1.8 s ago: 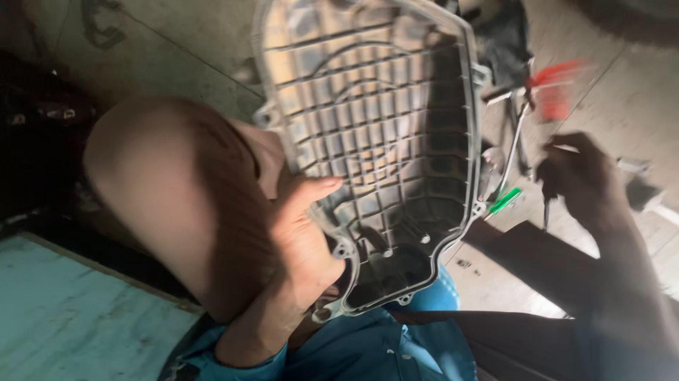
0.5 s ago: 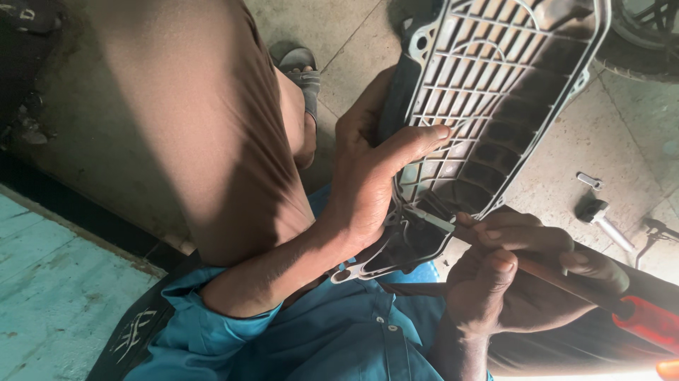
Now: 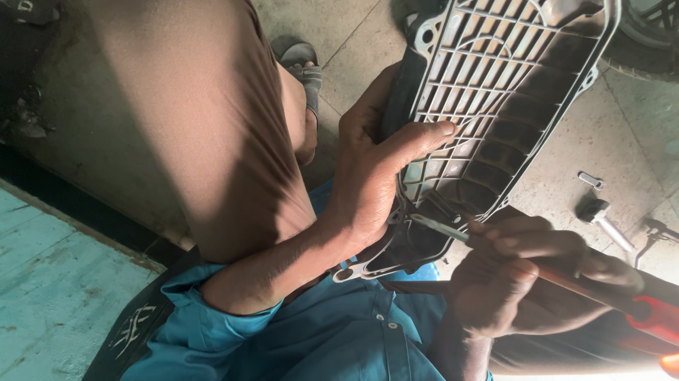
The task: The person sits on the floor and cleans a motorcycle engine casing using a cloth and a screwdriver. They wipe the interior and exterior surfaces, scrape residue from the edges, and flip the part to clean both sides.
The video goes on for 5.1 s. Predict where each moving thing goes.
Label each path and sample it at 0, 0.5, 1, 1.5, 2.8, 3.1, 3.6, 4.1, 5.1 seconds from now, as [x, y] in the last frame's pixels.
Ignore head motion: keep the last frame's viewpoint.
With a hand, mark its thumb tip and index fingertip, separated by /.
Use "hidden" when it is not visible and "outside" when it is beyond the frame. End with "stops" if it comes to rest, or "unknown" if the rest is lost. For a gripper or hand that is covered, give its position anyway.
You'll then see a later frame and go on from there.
grey ribbed engine casing cover: [488, 116] [486, 115] [488, 113] [487, 115] [488, 120] [489, 117] [486, 115] [485, 107] [466, 111]
red T-handle screwdriver: [573, 284] [568, 281] [571, 284] [567, 295] [564, 310] [569, 287] [562, 313] [553, 313] [525, 323]
left hand: [444, 129]/[445, 95] [441, 126]/[441, 89] [441, 124]/[444, 89] [442, 123]/[446, 86] [443, 119]/[448, 91] [446, 131]/[451, 80] [432, 111]/[440, 92] [432, 111]/[440, 85] [427, 116]/[433, 74]
right hand: [517, 261]/[592, 254] [510, 264]/[493, 231] [511, 268]/[491, 236] [498, 264]/[489, 236] [451, 223]/[491, 233] [458, 214]/[493, 220] [465, 241]/[491, 249] [451, 243]/[488, 244] [429, 224]/[463, 239]

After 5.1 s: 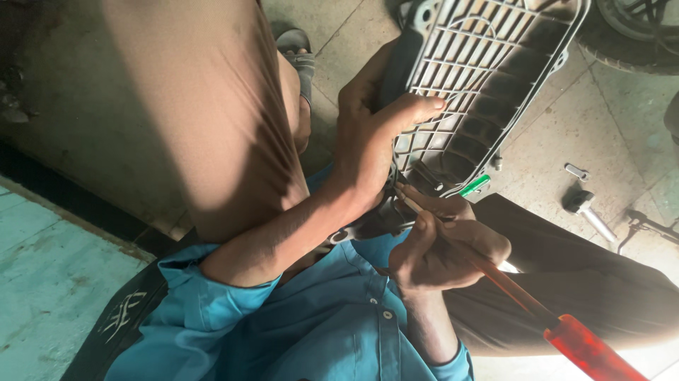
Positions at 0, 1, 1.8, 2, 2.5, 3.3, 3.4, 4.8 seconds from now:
grey ribbed engine casing cover: [467, 95] [467, 97] [468, 98] [471, 99] [475, 101] [463, 91] [461, 92] [449, 84]
red T-handle screwdriver: [525, 302] [674, 268] [658, 259] [655, 257] [648, 270] [678, 271] [667, 283] [655, 274]
left hand: [429, 100]/[434, 59] [409, 95]/[417, 73] [407, 97]/[417, 72] [408, 100]/[423, 76] [407, 120]/[431, 81] [401, 98]/[415, 75] [399, 95]/[410, 76] [388, 92]/[390, 70]
right hand: [430, 209]/[464, 222] [604, 187]/[643, 202] [597, 175]/[623, 191] [595, 173]/[620, 191] [582, 170]/[598, 186] [604, 191]/[626, 205] [591, 199]/[611, 213] [580, 199]/[597, 212]

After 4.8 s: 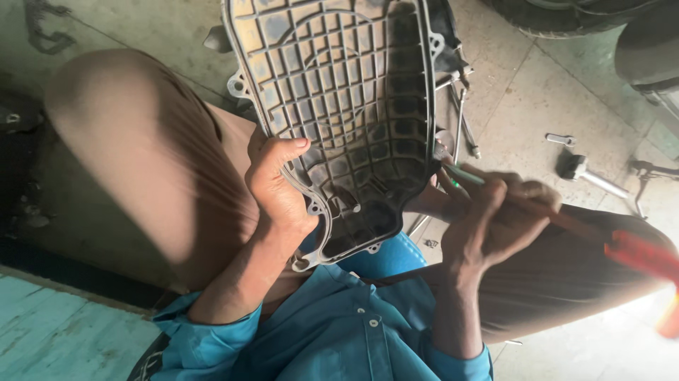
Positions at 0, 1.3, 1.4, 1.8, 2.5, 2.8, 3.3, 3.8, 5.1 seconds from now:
grey ribbed engine casing cover: [345, 116] [354, 112] [354, 112] [335, 108] [342, 107] [328, 106] [327, 99] [333, 100] [320, 100]
red T-handle screwdriver: [578, 228] [558, 255] [564, 267] [568, 243] [553, 256] [570, 236] [557, 245] [535, 246] [537, 269]
left hand: [294, 142]/[290, 122] [305, 136]/[301, 123] [301, 136]/[299, 120] [289, 142]/[283, 127] [290, 144]/[284, 120] [279, 134]/[278, 119] [286, 133]/[283, 128] [287, 138]/[286, 126] [278, 131]/[280, 102]
right hand: [494, 178]/[515, 184] [478, 184]/[498, 193] [475, 183]/[494, 193] [487, 190]/[506, 199] [470, 190]/[490, 198] [486, 194]/[503, 202] [469, 191]/[489, 197] [447, 187]/[472, 191] [448, 211]/[468, 216]

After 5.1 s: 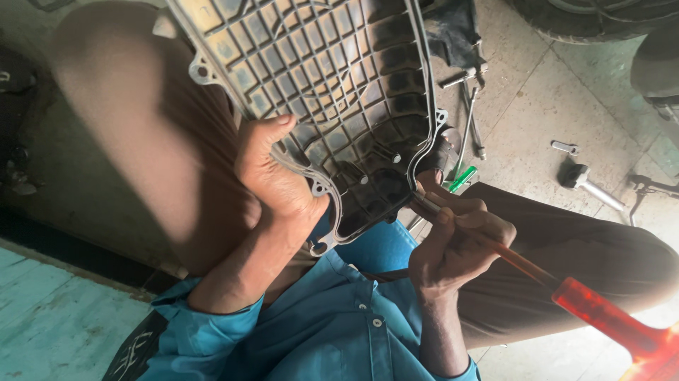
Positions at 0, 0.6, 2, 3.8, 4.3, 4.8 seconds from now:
grey ribbed engine casing cover: [324, 90] [320, 96] [330, 104] [328, 75] [519, 210] [459, 173]
red T-handle screwdriver: [536, 273] [536, 277] [467, 303] hidden hidden hidden
pale green cloth: hidden hidden hidden [455, 161] [554, 168] [446, 226]
left hand: [280, 120]/[282, 90] [269, 117]/[272, 79] [271, 119]/[277, 101] [288, 116]/[278, 46] [433, 212]/[435, 110] [366, 163]/[381, 137]
right hand: [448, 210]/[469, 216] [441, 237]/[467, 236] [378, 244]/[399, 249] [470, 154]/[473, 123] [509, 155]/[627, 94] [420, 258]/[459, 222]

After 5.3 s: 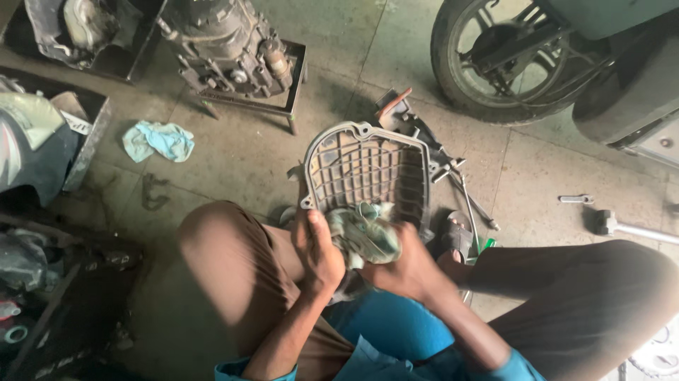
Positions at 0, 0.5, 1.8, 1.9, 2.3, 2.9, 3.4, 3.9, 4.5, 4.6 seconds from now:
grey ribbed engine casing cover: [367, 196] [377, 201] [389, 254] [390, 245] [356, 222] [366, 187] [382, 214] [387, 234] [397, 244] [398, 240]
pale green cloth: [363, 233] [411, 201] [507, 277] [521, 273] [462, 252] [452, 225] [497, 242] [465, 260] stops
left hand: [313, 206]/[321, 202] [333, 217]/[326, 189] [360, 243]/[360, 231] [376, 265]/[389, 254] [388, 276]/[413, 265] [340, 229]/[322, 198] [336, 219]/[369, 209] [343, 239]/[383, 219] [350, 262]/[390, 247] [351, 264]/[390, 250]
right hand: [363, 249]/[357, 225] [383, 218]/[402, 186] [508, 261]/[489, 248] [518, 260]/[497, 246] [477, 235]/[448, 226] [452, 223]/[434, 206] [509, 229]/[484, 210] [472, 246]/[454, 229] [446, 265]/[444, 257] [442, 262]/[442, 256]

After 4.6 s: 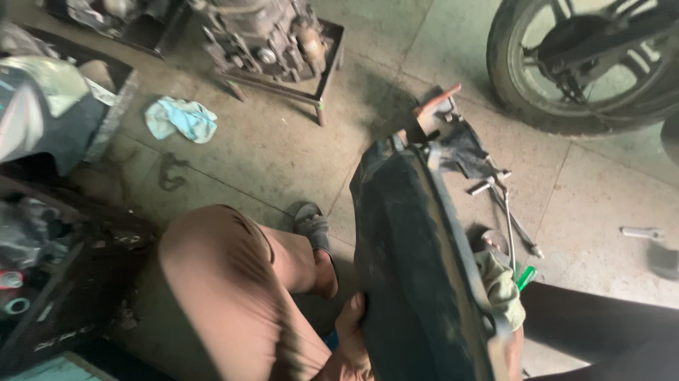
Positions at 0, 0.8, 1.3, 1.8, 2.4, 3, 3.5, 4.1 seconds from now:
grey ribbed engine casing cover: [422, 270] [400, 216] [352, 187] [354, 167] [406, 174] [370, 166] [394, 154] [409, 181]
pale green cloth: [501, 291] [530, 266] [489, 240] [532, 236] [388, 239] [382, 239] [393, 257] [436, 269]
left hand: [361, 289]/[410, 278] [356, 257]/[366, 222] [361, 247]/[333, 200] [375, 219]/[348, 184] [375, 262]/[379, 251] [363, 211]/[371, 209] [369, 207]/[378, 193] [395, 267]/[401, 238]
right hand: [470, 283]/[471, 274] [465, 244]/[471, 236] [458, 240]/[491, 230] [534, 248]/[517, 211] [390, 251]/[413, 198] [375, 281]/[378, 255] [374, 289]/[371, 261] [380, 360]/[377, 299]

